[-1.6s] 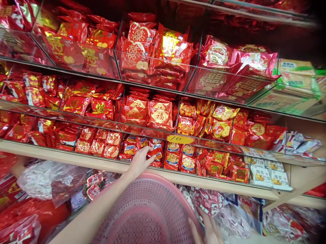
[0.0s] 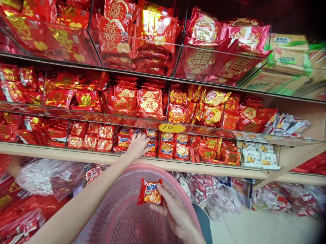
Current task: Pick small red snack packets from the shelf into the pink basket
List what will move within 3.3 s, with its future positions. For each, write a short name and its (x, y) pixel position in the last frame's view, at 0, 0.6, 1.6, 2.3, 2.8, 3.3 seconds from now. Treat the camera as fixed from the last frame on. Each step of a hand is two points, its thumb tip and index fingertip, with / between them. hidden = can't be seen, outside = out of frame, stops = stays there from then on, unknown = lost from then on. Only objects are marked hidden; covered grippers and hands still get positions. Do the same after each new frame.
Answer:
small red snack packet with blue lettering: (151, 192) (151, 196) (150, 204) (143, 217) (138, 200) (143, 196)
left hand: (151, 148)/(150, 142) (152, 147)/(151, 143) (153, 195)/(153, 195) (139, 233)/(152, 201) (136, 215)/(145, 191) (143, 203)/(151, 188)
right hand: (159, 185)/(155, 184) (162, 185)/(157, 184) (159, 193)/(153, 193) (155, 205)/(147, 208) (161, 213)/(162, 203) (189, 209)/(187, 194)

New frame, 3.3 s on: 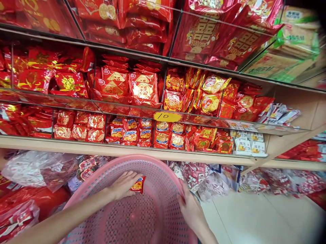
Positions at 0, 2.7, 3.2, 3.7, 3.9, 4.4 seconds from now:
small red snack packet with blue lettering: (137, 184) (129, 192) stops
small red snack packet with blue lettering: hidden (115, 125) (151, 193) (152, 195) (149, 192) (144, 193)
left hand: (138, 190)/(145, 176) (121, 120)/(117, 120) (150, 188)/(149, 186) (129, 143)/(133, 128) (128, 142)/(133, 127) (128, 141)/(134, 128)

